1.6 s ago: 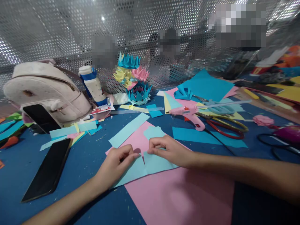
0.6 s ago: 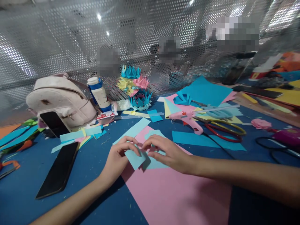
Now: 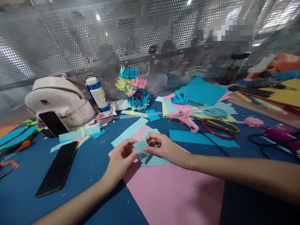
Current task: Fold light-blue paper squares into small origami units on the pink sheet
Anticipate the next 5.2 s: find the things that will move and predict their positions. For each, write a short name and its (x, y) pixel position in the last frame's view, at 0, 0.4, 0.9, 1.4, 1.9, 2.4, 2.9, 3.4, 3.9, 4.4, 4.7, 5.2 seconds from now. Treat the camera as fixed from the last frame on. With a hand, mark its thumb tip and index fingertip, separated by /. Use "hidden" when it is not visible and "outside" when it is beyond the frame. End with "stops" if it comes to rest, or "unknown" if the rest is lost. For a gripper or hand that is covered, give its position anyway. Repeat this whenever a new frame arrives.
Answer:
left hand: (141, 148)/(138, 144) (141, 148)/(136, 147) (140, 151)/(137, 146) (140, 150)/(137, 148) (139, 151)/(136, 150) (137, 148)/(135, 147) (136, 146)/(133, 145) (134, 145)/(131, 145) (137, 150)/(134, 149) (138, 153)/(137, 151) (138, 153)/(137, 151) (141, 156)/(139, 149)
right hand: (143, 149)/(146, 146) (142, 154)/(145, 147) (143, 147)/(147, 149) (142, 147)/(149, 149) (144, 147)/(148, 148) (142, 149)/(147, 148) (142, 149)/(147, 151) (143, 148)/(147, 152) (142, 153)/(147, 153) (142, 148)/(149, 150) stops

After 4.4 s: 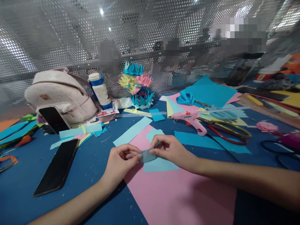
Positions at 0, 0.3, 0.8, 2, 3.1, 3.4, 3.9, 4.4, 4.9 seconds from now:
light-blue paper piece: (148, 156) (148, 156) (148, 157) (154, 166) (145, 159) (142, 155) (146, 154) stops
left hand: (143, 155)/(141, 153) (143, 155)/(141, 154) (146, 159)/(144, 151) (146, 153)/(143, 150) (149, 159)/(146, 159) (146, 158)/(141, 155) (145, 151)/(143, 158) (144, 156)/(140, 154) (145, 155)/(141, 155)
right hand: (148, 151)/(154, 153) (148, 149)/(155, 152) (149, 147)/(155, 151) (157, 157)/(159, 165) (150, 156)/(149, 157) (149, 160)/(146, 146) (147, 155)/(147, 150) (146, 154)/(154, 154) (146, 152)/(155, 154)

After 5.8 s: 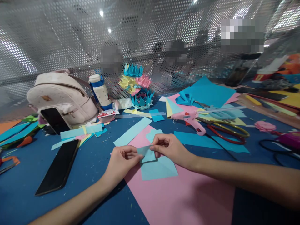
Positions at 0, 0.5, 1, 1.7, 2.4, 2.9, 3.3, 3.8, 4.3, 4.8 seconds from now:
light-blue paper piece: (147, 154) (147, 154) (141, 148) (144, 157) (148, 159) (149, 161) (149, 164) stops
left hand: (144, 157)/(140, 157) (144, 156)/(140, 156) (142, 152)/(134, 153) (147, 155)/(141, 149) (143, 150)/(137, 151) (144, 157)/(145, 152) (146, 155)/(147, 155) stops
right hand: (148, 147)/(154, 150) (148, 146)/(155, 149) (147, 151)/(154, 154) (151, 147)/(144, 146) (148, 158)/(148, 150) (147, 153)/(149, 158) (147, 157)/(150, 161) stops

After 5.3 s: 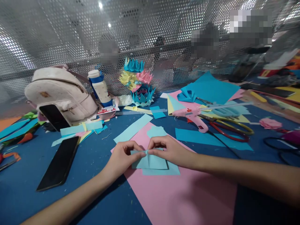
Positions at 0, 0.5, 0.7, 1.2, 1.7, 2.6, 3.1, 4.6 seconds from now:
light-blue paper piece: (149, 161) (150, 161) (150, 161) (147, 153) (146, 153) (134, 140) (144, 136) hidden
light-blue paper rectangle: (161, 172) (161, 172) (161, 172) (161, 172) (161, 172) (161, 172) (161, 172) (153, 146)
small light-blue paper square: hidden hidden hidden hidden hidden (154, 128) (158, 122) hidden
left hand: (147, 153)/(144, 155) (147, 153)/(143, 156) (147, 153)/(143, 156) (146, 152)/(140, 152) (146, 149)/(138, 154) (138, 139)/(138, 140) (143, 134)/(147, 135) (147, 141)/(145, 143)
right hand: (148, 152)/(150, 155) (148, 152)/(152, 155) (148, 152)/(152, 154) (148, 148)/(151, 151) (148, 145)/(153, 146) (156, 127)/(157, 133) (163, 124)/(160, 120) (153, 146)/(152, 147)

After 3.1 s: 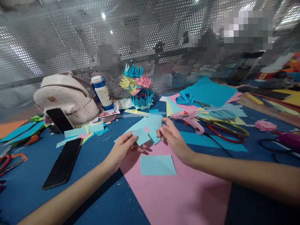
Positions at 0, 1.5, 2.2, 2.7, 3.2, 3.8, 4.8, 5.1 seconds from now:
light-blue paper rectangle: (158, 165) (147, 144) (151, 150) (148, 146) (148, 145) (149, 146) (147, 143) (147, 143)
left hand: (140, 135)/(144, 136) (145, 142)/(143, 144) (155, 150)/(151, 155) (151, 144)/(151, 148) (150, 146)/(152, 147) (152, 146)/(151, 149) (151, 144)/(152, 145) (151, 144)/(152, 145)
right hand: (160, 125)/(157, 122) (150, 146)/(149, 148) (150, 140)/(155, 145) (149, 141)/(151, 144) (150, 140)/(152, 143) (149, 142)/(152, 143) stops

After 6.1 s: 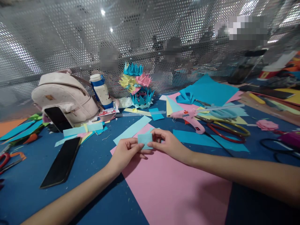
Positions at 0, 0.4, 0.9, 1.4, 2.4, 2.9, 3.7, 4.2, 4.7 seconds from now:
light-blue paper rectangle: (145, 141) (144, 147) (141, 156) (139, 157) (138, 157) (136, 153) (136, 153) (137, 158) (137, 164)
left hand: (149, 143)/(147, 147) (145, 147)/(137, 154) (140, 157)/(135, 168) (134, 160)/(137, 148) (131, 169)/(139, 167) unknown
right hand: (147, 143)/(152, 143) (148, 144)/(153, 149) (146, 150)/(149, 152) (145, 151)/(146, 153) (148, 168)/(151, 169) (147, 161)/(144, 156) (147, 166)/(143, 159) (147, 153)/(147, 157) (145, 156)/(136, 152)

